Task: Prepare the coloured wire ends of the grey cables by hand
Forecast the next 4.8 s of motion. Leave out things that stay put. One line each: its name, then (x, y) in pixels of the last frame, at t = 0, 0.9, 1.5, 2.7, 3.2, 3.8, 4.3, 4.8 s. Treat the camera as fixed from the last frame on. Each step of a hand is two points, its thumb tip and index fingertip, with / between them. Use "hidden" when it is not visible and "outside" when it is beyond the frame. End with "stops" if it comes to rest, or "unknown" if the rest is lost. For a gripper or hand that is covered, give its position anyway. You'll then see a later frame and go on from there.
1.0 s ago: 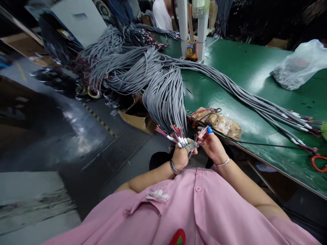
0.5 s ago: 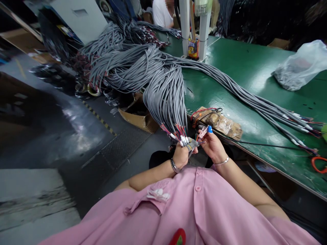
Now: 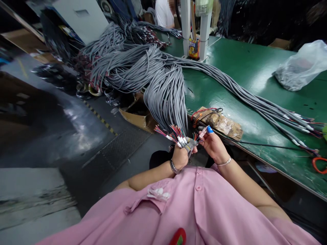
bunch of grey cables with coloured wire ends: (182, 141) (184, 140) (185, 140) (191, 146) (185, 143) (181, 142) (180, 141) (184, 138)
left hand: (194, 142)/(195, 146) (196, 141)/(196, 147) (197, 142)/(196, 147) (200, 153)/(198, 155) (196, 145)/(197, 151) (192, 143)/(193, 148) (191, 142)/(192, 146) (195, 143)/(194, 145)
right hand: (208, 128)/(203, 130) (208, 129)/(204, 129) (208, 129)/(204, 131) (197, 148)/(197, 149) (200, 145)/(200, 146) (195, 141)/(197, 144) (196, 143)/(198, 144) (209, 131)/(203, 135)

